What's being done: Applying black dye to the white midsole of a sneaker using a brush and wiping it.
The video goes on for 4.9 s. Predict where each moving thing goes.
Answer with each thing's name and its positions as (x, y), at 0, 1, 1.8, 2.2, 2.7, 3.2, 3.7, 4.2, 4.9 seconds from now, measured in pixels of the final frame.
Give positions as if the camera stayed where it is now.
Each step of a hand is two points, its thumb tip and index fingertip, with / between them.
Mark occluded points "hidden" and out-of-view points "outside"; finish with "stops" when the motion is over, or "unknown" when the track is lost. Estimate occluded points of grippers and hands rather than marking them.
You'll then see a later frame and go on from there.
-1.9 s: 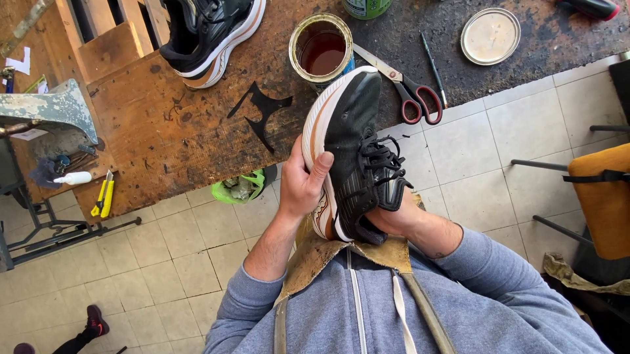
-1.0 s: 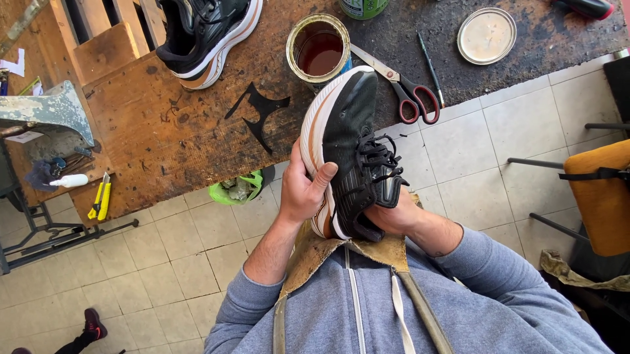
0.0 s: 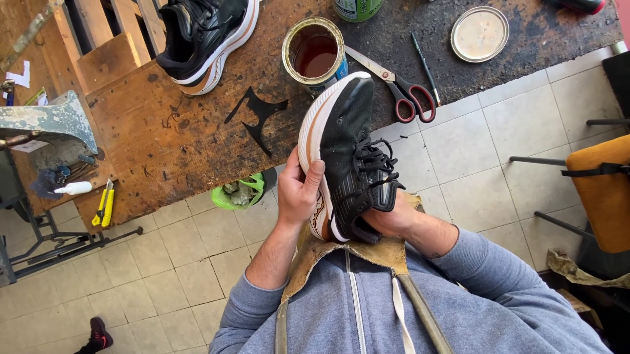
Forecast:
black sneaker with white midsole: (345, 157) (341, 153) (340, 148) (340, 146) (342, 141) (342, 141) (345, 130) (333, 130) (317, 137)
left hand: (320, 162)/(309, 138) (314, 150)/(309, 132) (326, 154)/(308, 131) (317, 152)/(306, 132) (315, 146)/(310, 122) (317, 156)/(306, 129) (363, 190)/(330, 140) (356, 191)/(310, 139) (345, 215)/(291, 145)

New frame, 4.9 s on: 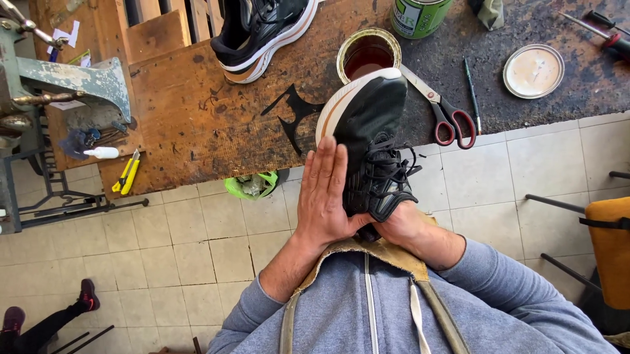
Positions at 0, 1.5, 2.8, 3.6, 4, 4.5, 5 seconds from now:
black sneaker with white midsole: (369, 146) (356, 158) (358, 160) (361, 159) (360, 160) (360, 163) (361, 165)
left hand: (382, 226)/(342, 149) (310, 145)/(315, 113) (309, 152)/(314, 130) (322, 149)/(325, 126) (344, 162)/(331, 126) (357, 169)/(330, 132) (353, 169)/(329, 137)

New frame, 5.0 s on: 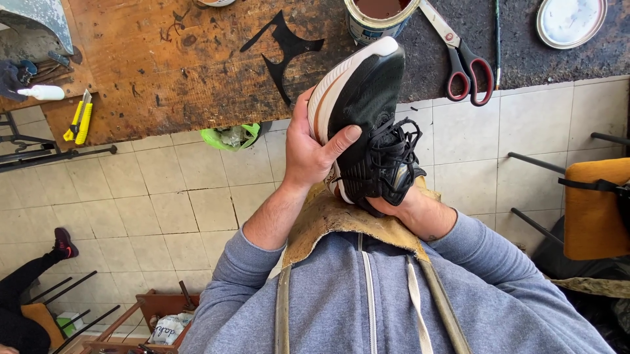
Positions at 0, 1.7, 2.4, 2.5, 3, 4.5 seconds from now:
black sneaker with white midsole: (364, 125) (340, 130) (251, 122) (214, 110) (137, 44) (143, 42)
black sneaker with white midsole: (216, 3) (216, 3) (216, 3) (216, 3) (216, 3) (230, 17)
left hand: (355, 129)/(327, 87) (265, 124)/(277, 72) (159, 88)/(184, 79) (119, 70)/(142, 69) outside (205, 76)/(211, 41)

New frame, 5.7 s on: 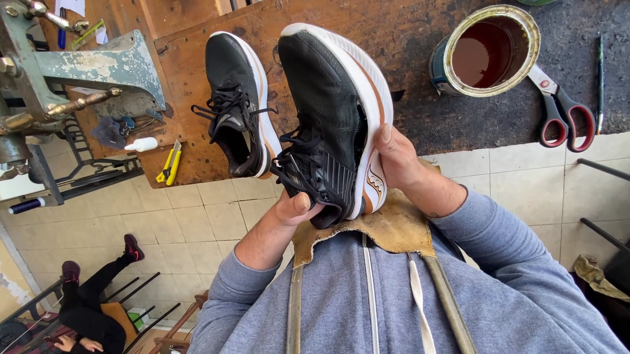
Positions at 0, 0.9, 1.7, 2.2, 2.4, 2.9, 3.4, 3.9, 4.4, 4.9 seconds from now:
black sneaker with white midsole: (335, 123) (326, 117) (322, 118) (348, 113) (370, 114) (343, 126) (327, 113) (335, 118) (351, 101) (350, 92)
left hand: (318, 194)/(330, 149) (342, 205)/(355, 167) (370, 199)/(373, 163) (400, 212)/(378, 181) (353, 283)/(372, 210) (293, 140)/(300, 96) (289, 128)/(273, 86) (284, 130)/(275, 91) (319, 168)/(292, 121) (332, 167)/(317, 114)
right hand: (381, 128)/(356, 110) (347, 188)/(359, 115) (386, 168)/(370, 104) (390, 104)/(359, 86) (391, 101)/(357, 94) (383, 84)/(368, 89) (358, 159)/(356, 165) (356, 166)/(352, 169) (388, 164)/(383, 164) (383, 167)/(375, 165)

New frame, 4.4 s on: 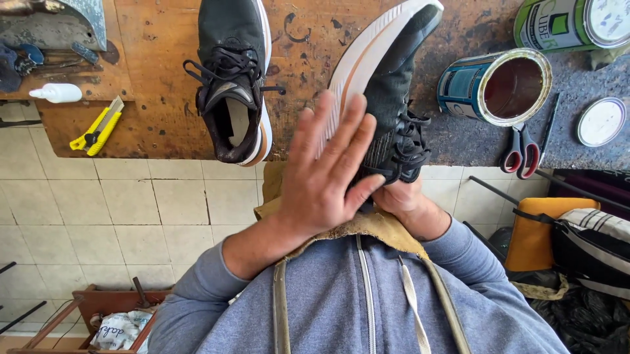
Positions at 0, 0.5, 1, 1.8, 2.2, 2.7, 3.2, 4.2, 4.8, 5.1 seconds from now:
black sneaker with white midsole: (384, 103) (382, 93) (373, 115) (362, 149) (360, 129) (350, 127) (350, 126) (333, 131) (334, 127) (335, 120)
black leather scrap: (395, 98) (395, 98) (395, 98) (395, 98) (395, 98) (395, 98) (395, 98) (395, 98) (395, 98) (403, 144)
left hand: (381, 176)/(369, 121) (388, 176)/(380, 115) (357, 138)/(331, 74) (381, 140)/(395, 114) (380, 139)/(395, 113) (358, 149)/(362, 140) (350, 156)/(349, 144) (338, 157)/(310, 153) (317, 155)/(310, 147) (311, 153)/(307, 145)
right hand: (379, 169)/(374, 168) (374, 170)/(367, 168) (352, 172)/(339, 166) (449, 179)/(456, 149) (402, 179)/(406, 152) (389, 181)/(399, 152) (384, 186)/(395, 154) (354, 203)/(350, 186) (389, 161)/(375, 157) (412, 163)/(403, 162)

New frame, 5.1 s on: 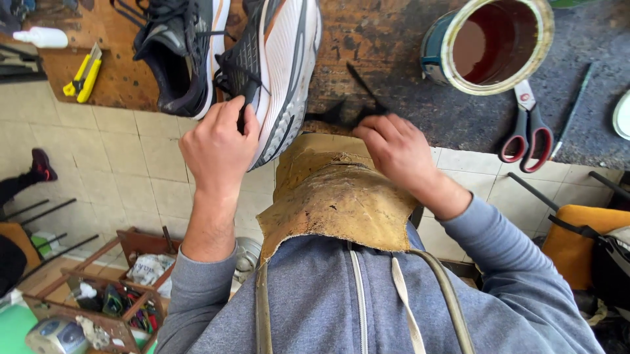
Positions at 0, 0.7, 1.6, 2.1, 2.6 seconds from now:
black sneaker with white midsole: (278, 74) (283, 80) (298, 84) (278, 72) (281, 70)
black leather scrap: (352, 108) hidden hidden outside outside
left hand: (247, 109)/(244, 100) (252, 103)/(251, 99) (278, 103)/(275, 88) (281, 149)/(224, 89) (282, 143)/(238, 94)
right hand: (370, 134)/(361, 132) outside outside outside unknown

